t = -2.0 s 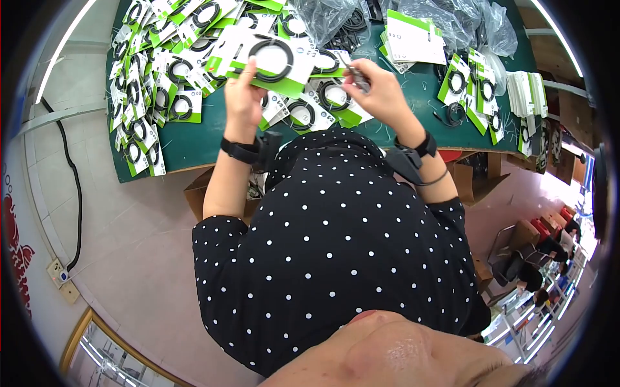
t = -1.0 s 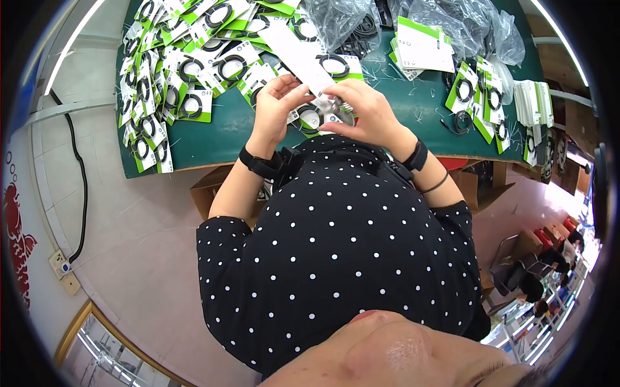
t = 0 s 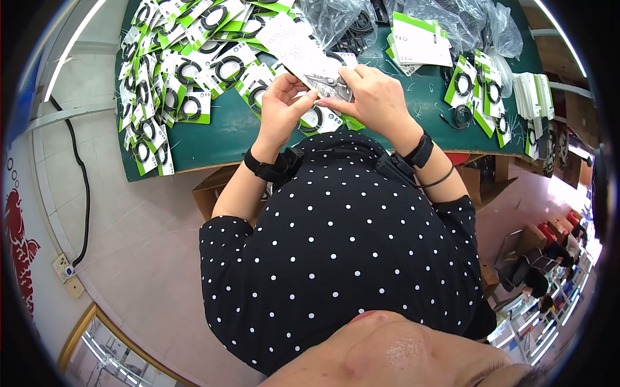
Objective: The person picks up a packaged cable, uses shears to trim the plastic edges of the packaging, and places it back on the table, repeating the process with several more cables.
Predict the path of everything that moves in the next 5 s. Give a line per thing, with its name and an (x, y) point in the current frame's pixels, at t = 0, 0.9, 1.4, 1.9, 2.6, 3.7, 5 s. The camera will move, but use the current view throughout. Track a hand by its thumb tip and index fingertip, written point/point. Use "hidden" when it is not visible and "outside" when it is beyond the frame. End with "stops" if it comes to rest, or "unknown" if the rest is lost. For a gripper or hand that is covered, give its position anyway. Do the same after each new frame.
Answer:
black cable on green-white card: (300, 56) (306, 63) (304, 63) (292, 62) (307, 71) (306, 76) (225, 197)
red-handled metal shears: (335, 88) (348, 70) (350, 69) (354, 85) (356, 96) (354, 85) (320, 100)
left hand: (314, 93)/(309, 79) (321, 103)/(316, 77) (318, 99)/(314, 74) (276, 81)/(287, 64) (277, 79)/(298, 68) (287, 90)/(296, 79) (198, 178)/(199, 178)
right hand: (325, 103)/(344, 74) (336, 82)/(366, 72) (342, 80)/(362, 69) (349, 92)/(364, 75) (356, 101)/(368, 85) (332, 101)/(329, 81) (309, 113)/(309, 101)

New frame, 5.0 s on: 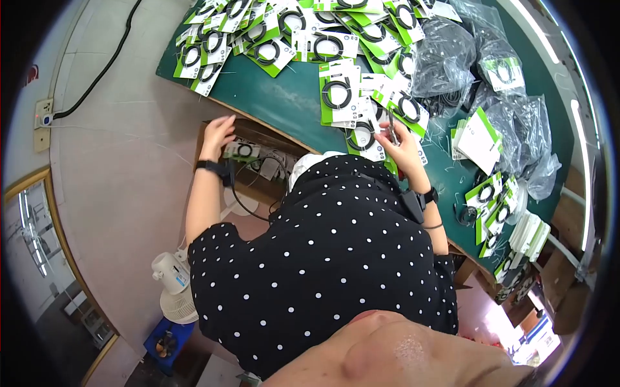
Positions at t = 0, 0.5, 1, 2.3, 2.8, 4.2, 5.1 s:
black cable on green-white card: (213, 42) (213, 42) (219, 46) (389, 120) (395, 149) (395, 165) (390, 142)
red-handled metal shears: (392, 134) (408, 143) (402, 125) (429, 126) (418, 151) (413, 164) (440, 153)
left hand: (233, 117)/(230, 117) (260, 45)/(246, 37) (234, 54)/(221, 50) (386, 113)/(388, 106) (388, 154)/(396, 140) (388, 176)/(400, 153) (390, 125)/(398, 123)
right hand: (377, 138)/(382, 128) (397, 142)/(401, 136) (390, 123)/(392, 119) (408, 121)/(412, 109) (410, 154)/(415, 138) (406, 166)/(408, 152) (418, 150)/(428, 136)

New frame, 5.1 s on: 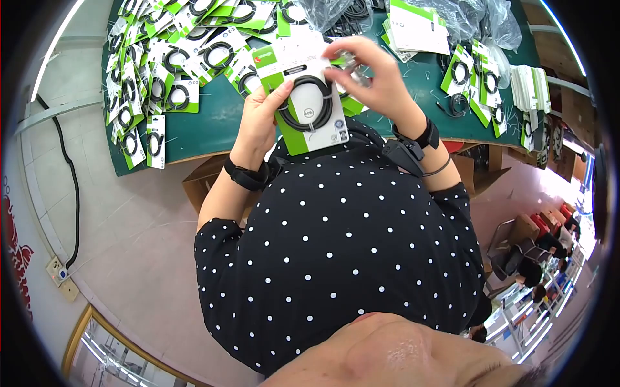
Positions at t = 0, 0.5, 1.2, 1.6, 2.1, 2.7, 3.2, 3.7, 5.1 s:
black cable on green-white card: (303, 96) (299, 90) (295, 84) (308, 79) (296, 73) (301, 85) (298, 77) (289, 75) (268, 61)
red-handled metal shears: (352, 70) (363, 57) (359, 56) (354, 60) (362, 61) (352, 48) (345, 57) (338, 77) (334, 65)
left hand: (287, 83)/(296, 74) (278, 79)/(286, 67) (285, 81)/(289, 70) (296, 92)/(292, 79) (292, 91)/(284, 81) (281, 69)/(291, 61) (284, 74)/(298, 71) (275, 71)/(292, 69) (273, 65)/(279, 62)
right hand: (327, 84)/(325, 64) (335, 64)/(339, 46) (337, 66)/(331, 50) (328, 68)/(326, 52) (337, 63)/(334, 51) (324, 56)/(334, 42) (322, 72)/(329, 56) (324, 88)/(325, 69) (345, 67)/(345, 61)

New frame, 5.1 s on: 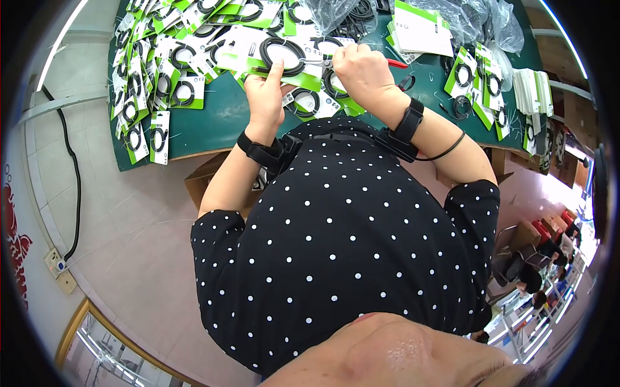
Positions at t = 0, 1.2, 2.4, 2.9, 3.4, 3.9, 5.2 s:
black cable on green-white card: (274, 56) (293, 78) (328, 108) (329, 118) (331, 116) (328, 102) (317, 88)
red-handled metal shears: (339, 62) (402, 70) (395, 79) stops
left hand: (279, 60)/(285, 58) (281, 77)/(287, 71) (322, 133)/(321, 103) (324, 147)/(314, 132) (326, 144)/(318, 130) (326, 134)/(317, 120) (314, 93)/(299, 74)
right hand: (350, 64)/(350, 59) (395, 77)/(397, 67) (348, 134)/(345, 123) (347, 144)/(346, 132) (352, 146)/(346, 135) (345, 90)/(343, 74) (335, 101)/(334, 93)

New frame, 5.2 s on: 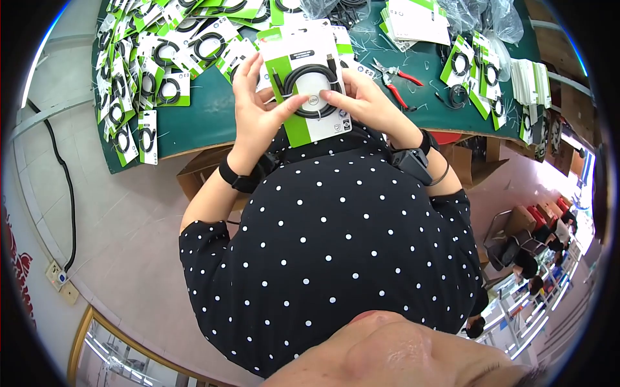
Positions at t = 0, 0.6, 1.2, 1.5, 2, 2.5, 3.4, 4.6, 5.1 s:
black cable on green-white card: (306, 85) (308, 99) (312, 103) (297, 76) (301, 76) (302, 71) (305, 84) (307, 89) (307, 81)
left hand: (303, 93)/(285, 72) (300, 90)/(304, 78) (304, 92)/(311, 79) (287, 76)/(291, 63) (299, 87)/(305, 78) (303, 85)/(304, 70) (305, 79)/(306, 65) (293, 74)/(302, 68) (288, 70)/(292, 63)
right hand: (326, 97)/(325, 88) (340, 102)/(337, 80) (338, 116)/(333, 110) (336, 106)/(328, 100) (334, 98)/(328, 97) (334, 92)/(327, 87) (322, 79)/(324, 53) (330, 83)/(322, 72) (331, 79)/(323, 73)

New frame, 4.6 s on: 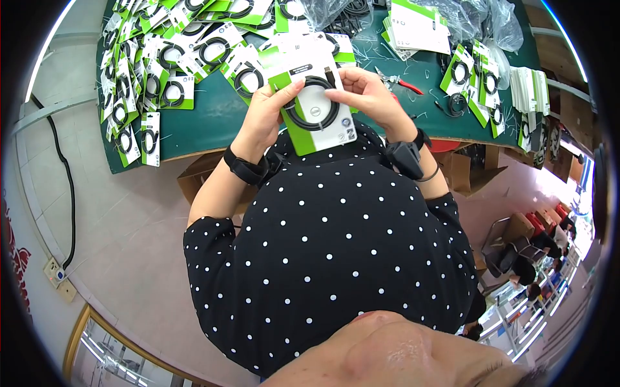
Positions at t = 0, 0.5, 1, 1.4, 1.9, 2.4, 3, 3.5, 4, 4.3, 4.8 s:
black cable on green-white card: (310, 97) (311, 89) (318, 88) (307, 72) (308, 75) (276, 83) (275, 77) (293, 80) (279, 70) stops
red-handled metal shears: (393, 82) (393, 82) (393, 82) (393, 82) (393, 82) (393, 84) (404, 74) (332, 86) (324, 95) stops
left hand: (297, 81)/(305, 76) (292, 78)/(296, 71) (304, 99)/(302, 83) (293, 87)/(291, 73) (295, 88)/(295, 76) (264, 92)/(270, 89) (271, 92)/(273, 83) (292, 96)/(291, 87) (302, 95)/(288, 79) (301, 90)/(286, 75) (305, 89)/(289, 73)
right hand: (332, 91)/(324, 80) (333, 87)/(325, 82) (316, 99)/(318, 97) (324, 93)/(321, 93) (306, 87)/(303, 88) (402, 87)/(403, 76) (397, 80)/(402, 82) (336, 104)/(354, 98) (327, 108)/(346, 101) stops

